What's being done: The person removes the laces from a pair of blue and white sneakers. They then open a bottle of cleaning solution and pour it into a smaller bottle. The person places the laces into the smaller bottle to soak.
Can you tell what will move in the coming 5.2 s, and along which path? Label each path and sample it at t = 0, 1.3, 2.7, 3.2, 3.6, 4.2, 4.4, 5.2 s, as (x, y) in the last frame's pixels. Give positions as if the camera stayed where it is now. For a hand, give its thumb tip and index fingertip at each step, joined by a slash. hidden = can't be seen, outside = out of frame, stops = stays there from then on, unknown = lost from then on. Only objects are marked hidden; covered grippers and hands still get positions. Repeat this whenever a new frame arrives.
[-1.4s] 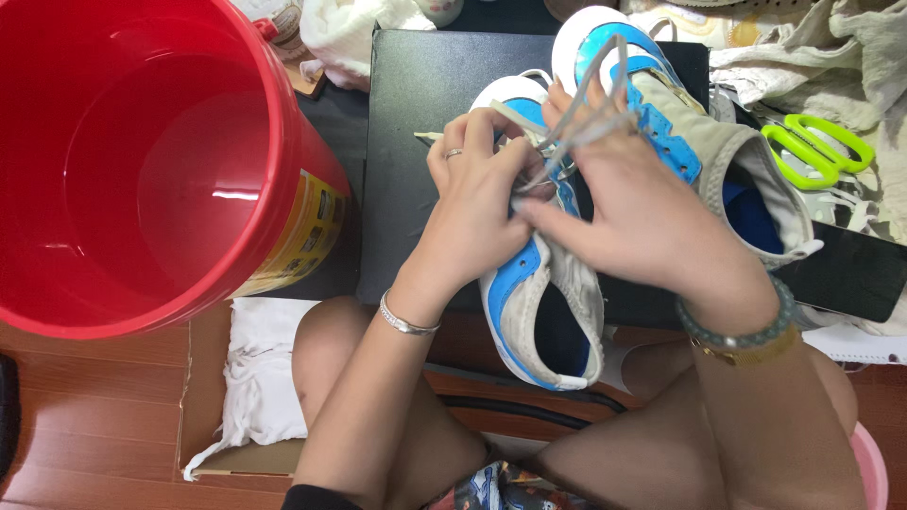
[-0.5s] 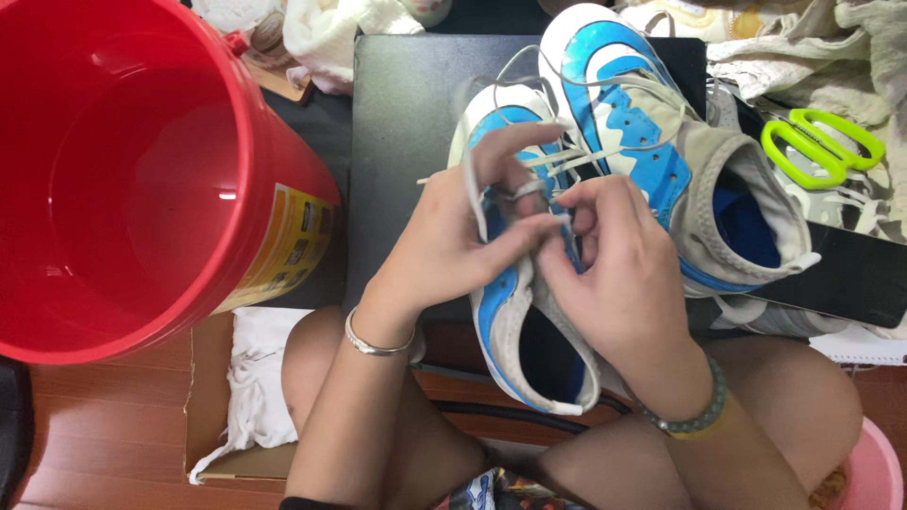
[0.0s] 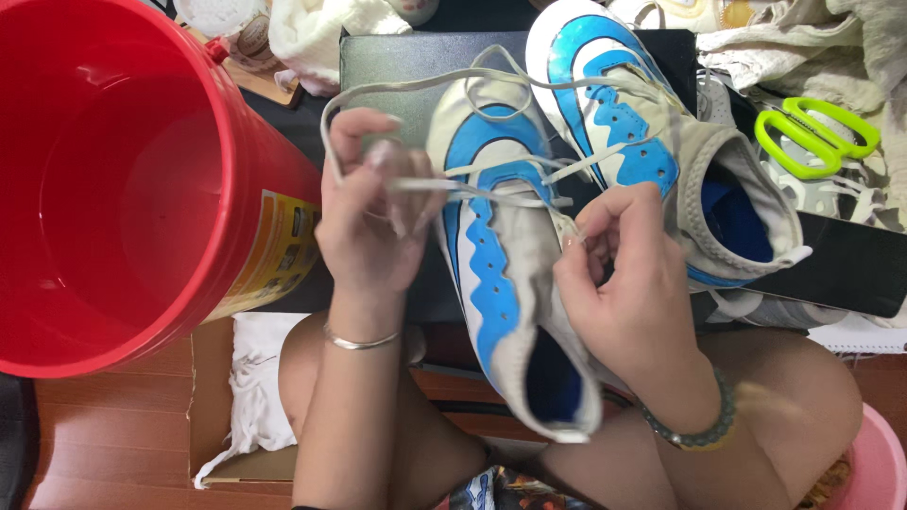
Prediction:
blue and white sneaker: (510, 252) (511, 254) (520, 257) (516, 260) (514, 258) (511, 270) (506, 271) (501, 291)
white shoelace: (453, 170) (468, 172) (445, 154) (452, 135) (443, 191) (455, 155) (457, 147) (432, 137)
left hand: (374, 162)/(388, 131) (490, 252)/(465, 188) (379, 177)/(385, 147) (528, 224)/(532, 214) (450, 382)/(433, 367) (504, 254)/(517, 174) (509, 259)/(518, 174) (504, 225)/(507, 173)
right hand: (568, 241)/(597, 224) (553, 241)/(574, 229) (584, 227)/(609, 216) (563, 235)/(589, 225) (573, 227)/(599, 219) (528, 248)/(521, 193) (525, 240)/(522, 192) (500, 219)/(503, 224)

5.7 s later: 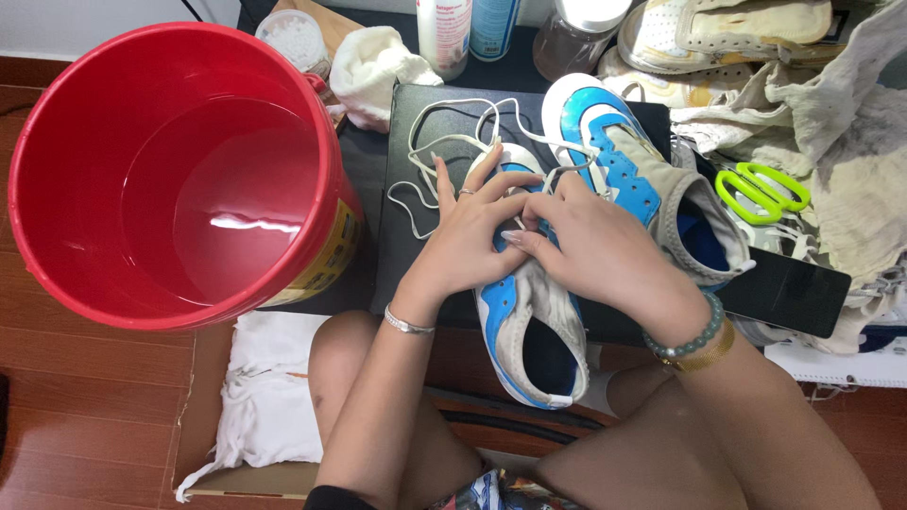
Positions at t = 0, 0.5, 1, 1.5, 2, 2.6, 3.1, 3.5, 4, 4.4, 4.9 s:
white shoelace: (475, 153) (481, 164) (551, 262) (568, 229) (531, 167) (639, 279) (630, 205) (555, 173) (630, 179) (746, 217) (721, 246)
left hand: (524, 249)/(541, 214) (533, 258)/(545, 209) (535, 249)/(545, 205) (534, 254)/(546, 207) (532, 255)/(533, 196) (531, 253)/(546, 203) (535, 249)/(543, 205) (533, 254)/(539, 203) (536, 247)/(541, 181) (528, 237)/(501, 141) (532, 232)/(461, 119)
right hand: (523, 242)/(537, 227) (529, 251)/(542, 249) (700, 388)/(711, 388) (592, 279)/(637, 247) (532, 176)/(526, 162) (751, 291)/(747, 230) (570, 245)/(641, 165) (536, 174)/(522, 187) (596, 189)/(581, 201) (714, 249)/(704, 279) (637, 300)/(605, 327)

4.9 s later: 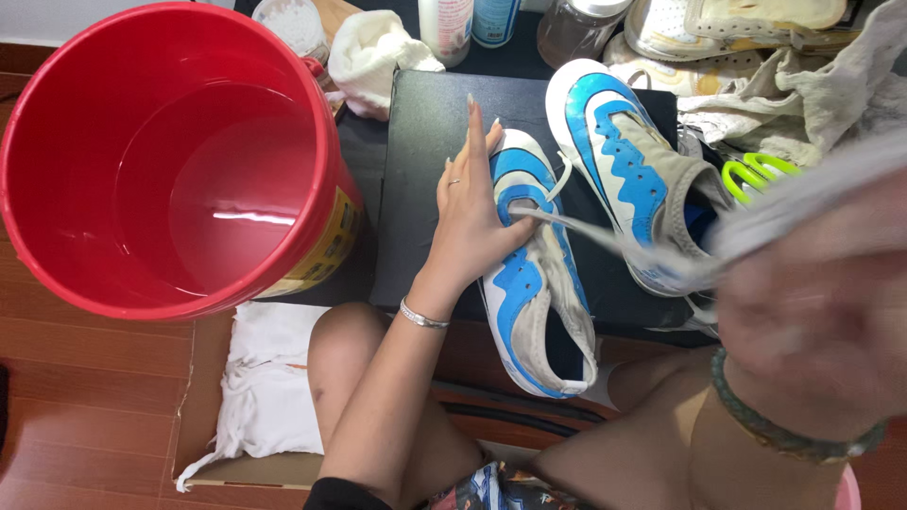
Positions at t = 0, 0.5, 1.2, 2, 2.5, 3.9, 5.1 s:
blue and white sneaker: (533, 264) (535, 265) (527, 275) (536, 268) (537, 265) (567, 256) (540, 273)
blue and white sneaker: (638, 173) (638, 173) (638, 173) (638, 173) (638, 173) (638, 173) (622, 184)
white shoelace: (751, 234) (637, 228) (542, 173) (691, 157) (468, 321) (538, 210) (495, 229)
left hand: (539, 223)/(469, 106) (535, 229)/(479, 112) (537, 218)/(540, 168) (547, 221)/(546, 161) (533, 217)/(559, 193) (478, 171)/(554, 131) (542, 233)/(508, 235)
right hand: (661, 289)/(625, 318) (596, 273)/(648, 253) (536, 193)/(501, 169) (724, 165)/(702, 149) (460, 342)/(419, 337) (527, 252)/(509, 226) (633, 275)/(660, 274)

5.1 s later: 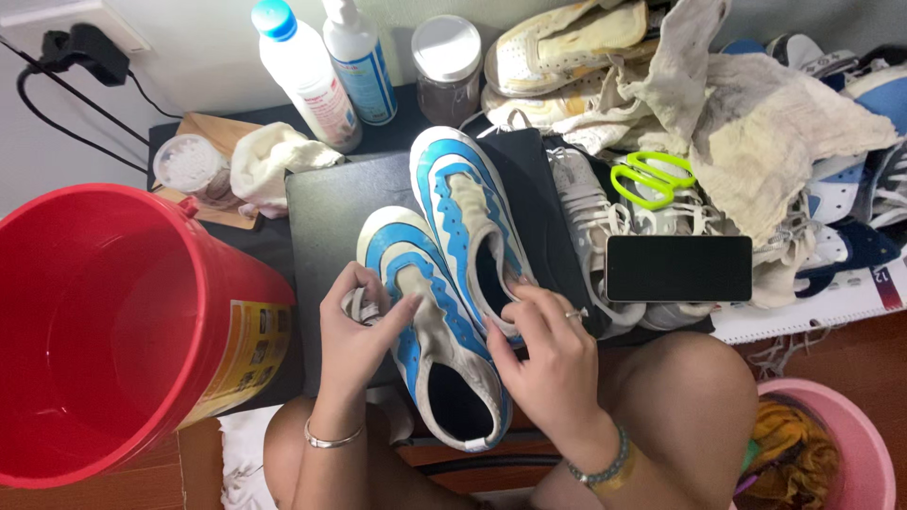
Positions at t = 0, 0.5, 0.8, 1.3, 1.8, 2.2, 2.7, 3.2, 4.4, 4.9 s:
blue and white sneaker: (471, 234) (449, 243) stops
white shoelace: (363, 305) (351, 312) (335, 308) (395, 295) (402, 260) (340, 289) (413, 329) (441, 325) (262, 246) (355, 322)
white shoelace: (513, 122) (514, 127) (530, 133) (493, 73) (434, 378) (494, 296) (428, 270) (452, 258) (351, 326) (396, 380)
left hand: (410, 295)/(376, 307) (327, 260)/(345, 298) (310, 259)/(336, 284) (352, 232)/(410, 231) (381, 214)/(407, 207) (322, 227)/(370, 217) (452, 337)/(453, 351) (483, 348)/(487, 324) (249, 211)/(316, 188) (333, 314)/(363, 350)
right hand: (489, 318)/(507, 313) (557, 169)/(543, 145) (563, 134)/(553, 134) (503, 16)/(467, 40) (397, 458)/(431, 497) (593, 279)/(582, 284) (437, 244)/(427, 205) (446, 250)/(415, 205) (450, 349)/(470, 268) (459, 349)/(450, 349)

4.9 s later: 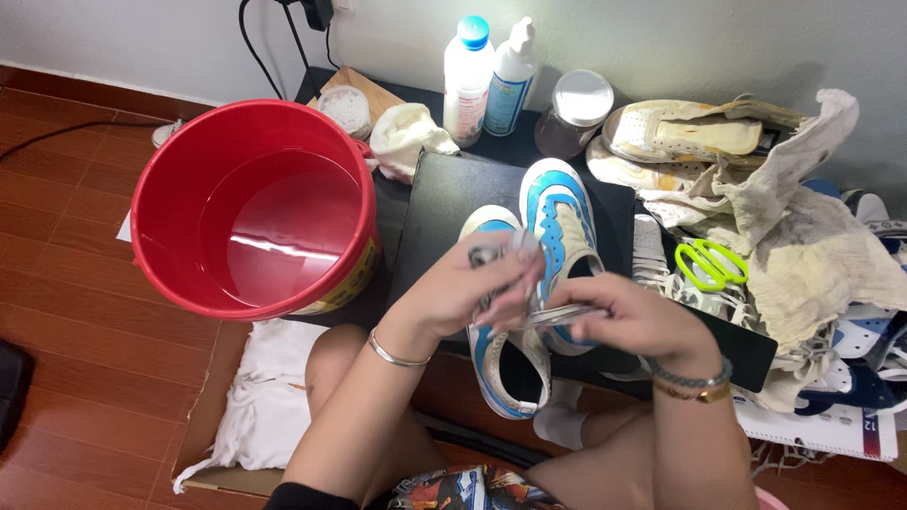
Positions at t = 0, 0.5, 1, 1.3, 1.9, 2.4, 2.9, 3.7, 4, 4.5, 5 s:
white shoelace: (507, 269) (550, 276) (535, 248) (542, 270) (564, 254) (586, 250) (520, 356) (585, 297) (604, 298) (558, 246) (494, 257)
white plastic bottle with pink label: (468, 85) (468, 85) (468, 85) (468, 85) (468, 85) (468, 85) (461, 87) (501, 58) (461, 240) (464, 282) (459, 276)
blue bottle cap: (473, 30) (473, 30) (473, 30) (473, 30) (473, 30) (473, 30) (465, 43) outside (469, 161) (489, 235) (464, 256)
left hand: (531, 250)/(535, 285) (564, 304)/(569, 276) (536, 255)/(564, 247) (547, 233)/(547, 286) (578, 254)/(565, 206) (558, 193)/(543, 137) (498, 91)/(428, 52) (553, 63)/outside (510, 237)/(443, 169) (508, 306)/(454, 227) (496, 313)/(457, 225)
right hand: (564, 321)/(551, 320) (567, 254)/(558, 238) (539, 303)/(536, 271) (604, 325)/(578, 248) (572, 287)/(566, 245) (582, 252)/(571, 250) (500, 374)/(518, 327) (577, 308)/(592, 269) (581, 295)/(604, 269) (517, 251)/(531, 205) (451, 277)/(485, 228)

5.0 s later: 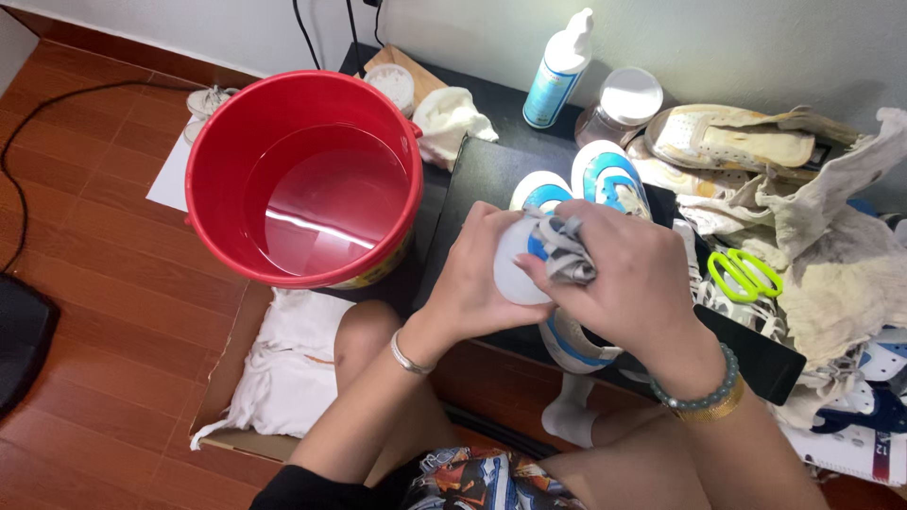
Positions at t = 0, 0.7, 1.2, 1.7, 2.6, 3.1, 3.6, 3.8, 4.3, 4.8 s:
white shoelace: (564, 249) (575, 239) (553, 276) (561, 251) (581, 186) (489, 183) (557, 140) (625, 135) (574, 192) (573, 210)
white plastic bottle with pink label: (519, 266) (524, 259) (517, 280) (521, 266) (500, 268) (503, 281) (493, 270) stops
blue bottle cap: (540, 245) (555, 222) (544, 252) (554, 240) hidden hidden (486, 189) (486, 189) (486, 189) hidden
left hand: (550, 306)/(523, 215) (554, 306)/(529, 209) (545, 322)/(542, 230) (563, 304)/(540, 215) (535, 301)/(520, 210) (530, 309)/(516, 221) (523, 321)/(480, 177) (510, 243)/(487, 154) (558, 225)/(559, 163) (535, 220)/(537, 171)
right hand: (519, 266)/(557, 220) (535, 244)/(561, 218) (525, 276)/(548, 241) (537, 256)/(565, 224) (546, 201)/(577, 179) (502, 192)/(491, 168) (547, 156)/(545, 132) (600, 148)/(580, 137) (586, 191)/(577, 170) (558, 233)/(567, 186)

